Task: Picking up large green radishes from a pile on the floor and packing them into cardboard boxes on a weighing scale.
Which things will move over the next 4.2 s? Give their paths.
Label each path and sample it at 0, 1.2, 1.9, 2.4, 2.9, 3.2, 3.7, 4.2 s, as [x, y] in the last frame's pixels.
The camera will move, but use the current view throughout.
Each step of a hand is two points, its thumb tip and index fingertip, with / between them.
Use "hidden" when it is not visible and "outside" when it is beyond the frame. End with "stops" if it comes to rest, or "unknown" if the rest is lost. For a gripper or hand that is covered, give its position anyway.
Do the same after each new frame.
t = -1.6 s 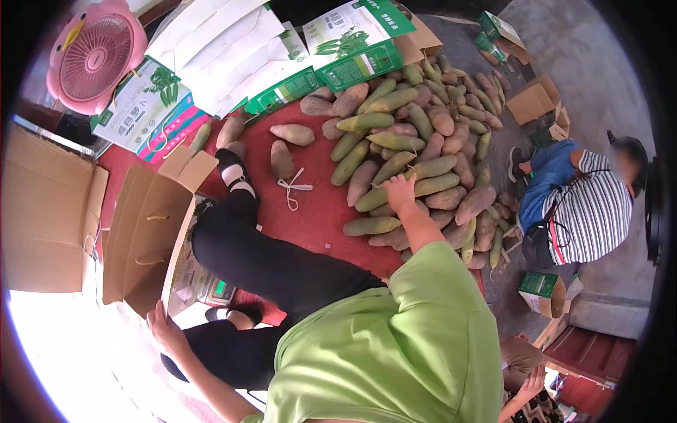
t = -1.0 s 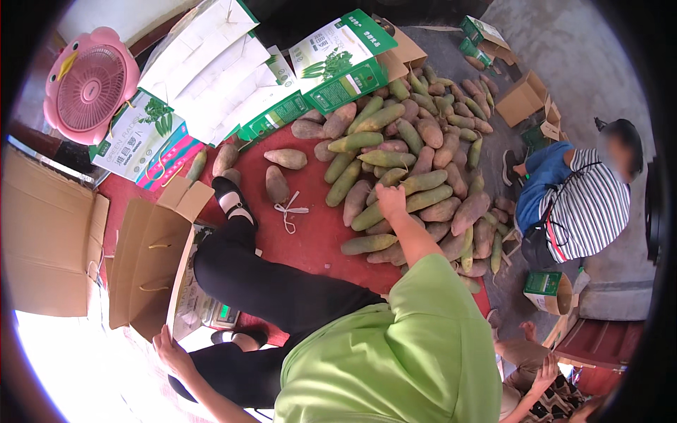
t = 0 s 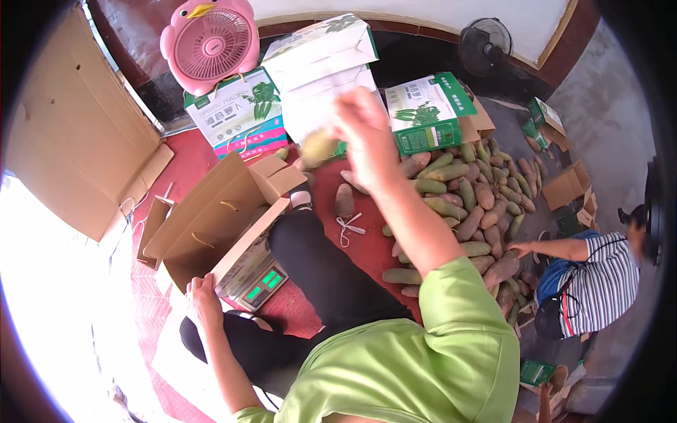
open cardboard box with brown flaps: [220, 220] [223, 229] [218, 229] [226, 235] [218, 238] [217, 242] [214, 241] [223, 239]
green radish: [421, 246] [421, 246] [421, 246] [423, 246] [396, 229] [354, 184] [195, 224] hidden
right hand: [329, 107]/[331, 113] [384, 295]/[385, 293] [401, 260]/[395, 254] [405, 257]/[401, 254] [404, 234]/[405, 217] [373, 182]/[381, 157] [211, 225]/[195, 201] [299, 191]/[296, 179]

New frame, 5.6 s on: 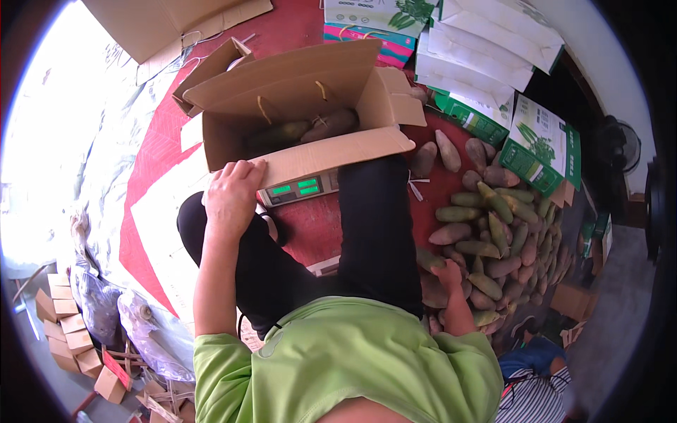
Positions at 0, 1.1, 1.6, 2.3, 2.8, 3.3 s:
open cardboard box with brown flaps: [301, 118] [301, 110] [308, 106] [305, 109] [303, 116] [293, 117]
green radish: [429, 260] [308, 127] stops
long green radish: [484, 284] [484, 284] [484, 284] [484, 284] [498, 268] [488, 155]
left hand: [249, 181]/[261, 162] [242, 171]/[255, 155] [240, 166]/[251, 150] [237, 171]/[251, 152] [246, 172]/[258, 155] [251, 171]/[260, 157]
right hand: [432, 270]/[444, 260] [379, 105]/[392, 74] [418, 246]/[419, 243] [466, 279]/[469, 274] [494, 265]/[502, 253] [517, 168]/[529, 147]

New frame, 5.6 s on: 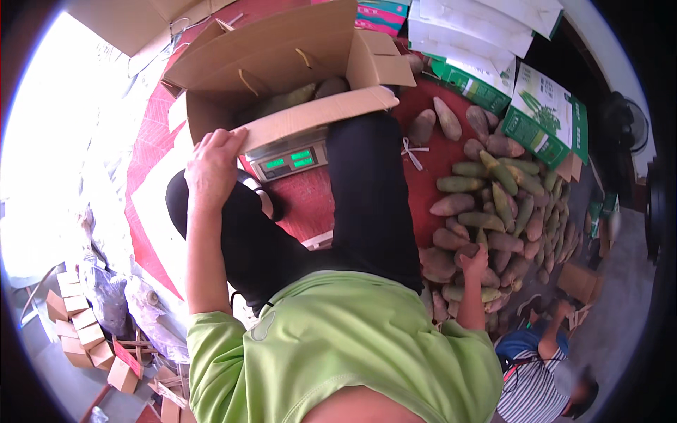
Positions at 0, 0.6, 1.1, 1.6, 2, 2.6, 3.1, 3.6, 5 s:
open cardboard box with brown flaps: [284, 87] [275, 90] [280, 97] [279, 94] [277, 83] [291, 99] [290, 91] [279, 93] [281, 100]
plump brownish radish: [468, 254] [462, 88] [327, 84] stops
long brownish radish: [450, 240] [450, 240] [450, 240] [450, 240] [450, 240] [452, 243] [446, 231] [465, 115] [269, 97]
left hand: [232, 150]/[243, 131] [234, 147]/[244, 130] [235, 143]/[246, 127] [227, 140]/[238, 123] [221, 140]/[235, 121] [233, 141]/[244, 122] [236, 143]/[243, 127] stops
right hand: [463, 258]/[479, 243] [471, 104]/[493, 74] [414, 63]/[420, 50] [449, 213]/[451, 208] [446, 250]/[452, 247] [460, 246]/[473, 243] [450, 229]/[462, 226] [492, 135]/[498, 125] [403, 225]/[404, 224]

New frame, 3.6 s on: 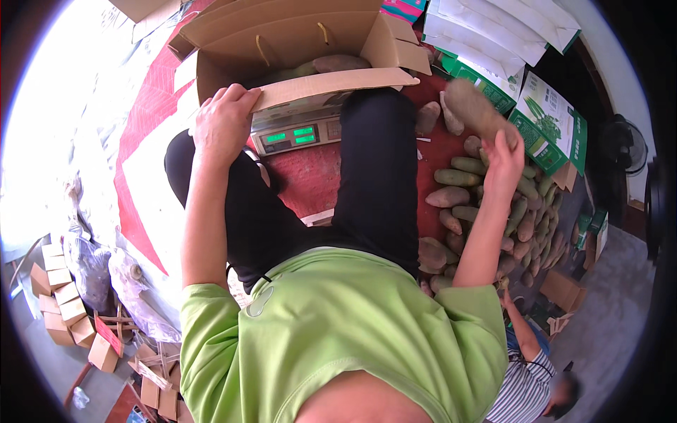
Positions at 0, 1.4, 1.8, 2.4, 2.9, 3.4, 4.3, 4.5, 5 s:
open cardboard box with brown flaps: [299, 61] [301, 68] [301, 61] [309, 57] [300, 60] [305, 55] [285, 59] [291, 62] [291, 65]
long brownish radish: [476, 109] [283, 67] stops
green radish: [467, 214] [467, 214] [467, 214] [467, 214] [476, 216] [460, 186] [293, 74] stops
left hand: [248, 107]/[258, 90] [251, 103]/[254, 82] [243, 102]/[250, 82] [238, 96]/[243, 78] [238, 107]/[245, 87] [253, 109]/[257, 94] [259, 105]/[261, 95] [260, 102]/[262, 91] [261, 100]/[263, 87]
right hand: [500, 131]/[506, 124] [397, 213]/[398, 212] [394, 217]/[395, 214] [437, 232]/[441, 228] [466, 206]/[472, 205] [463, 183]/[463, 178] [367, 46]/[362, 31] [411, 61]/[409, 48] [443, 110]/[440, 102]

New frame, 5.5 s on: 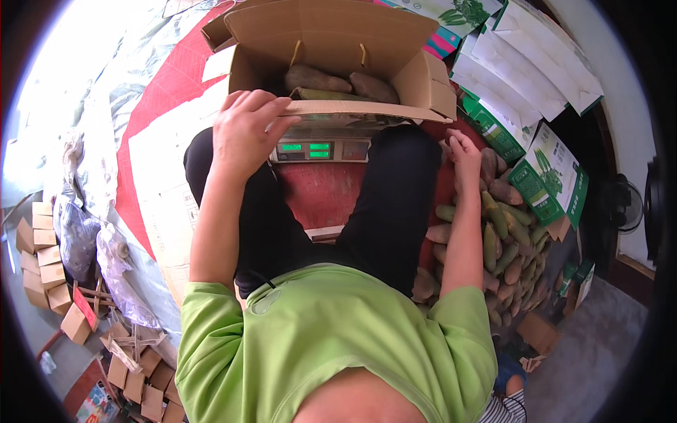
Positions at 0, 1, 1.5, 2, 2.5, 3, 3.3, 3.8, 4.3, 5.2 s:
open cardboard box with brown flaps: [333, 74] [319, 62] [310, 67] [210, 79] [127, 196] [173, 265] [171, 264] [156, 269] stops
left hand: [286, 115]/[282, 102] [245, 113]/[243, 87] [280, 109]/[281, 111] [183, 132]/[179, 133] [128, 252]/[128, 253] [158, 310]/[156, 311] [136, 259]/[135, 256] [322, 142]/[327, 138] [321, 136]/[322, 135] [291, 142]/[290, 142]
right hand: [449, 138]/[448, 130] [471, 63]/[478, 54] [402, 26]/[405, 21] outside [151, 139]/[151, 135] [166, 240]/[167, 234] [187, 158]/[188, 153] [454, 90]/[452, 87] [526, 207]/[529, 209] [542, 200]/[544, 206]

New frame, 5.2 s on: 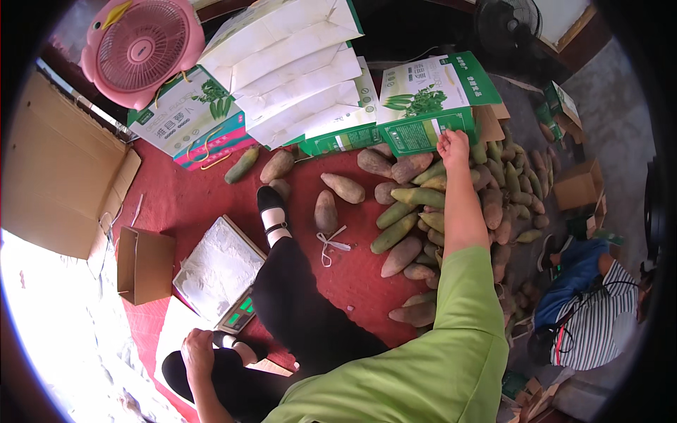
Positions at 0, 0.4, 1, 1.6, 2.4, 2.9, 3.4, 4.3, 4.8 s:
green and white printed box: [436, 103] [435, 139] [331, 259] [120, 303] [163, 305] [167, 301] [178, 298] [186, 268] [182, 279]
left hand: [210, 337]/[210, 336] [209, 340]/[210, 338] [207, 345]/[208, 341] [144, 344]/[106, 336] [187, 330]/[186, 326] [184, 329]/[184, 323] [174, 325]/[170, 317] [164, 329]/[159, 319] [168, 333]/[167, 327]
right hand: [445, 130]/[455, 128] [468, 147]/[476, 142] [440, 221]/[447, 202] [207, 262]/[188, 255] [224, 242]/[217, 226] [208, 263]/[197, 256] [229, 221]/[223, 213] [417, 278]/[413, 269] [479, 265]/[482, 246]

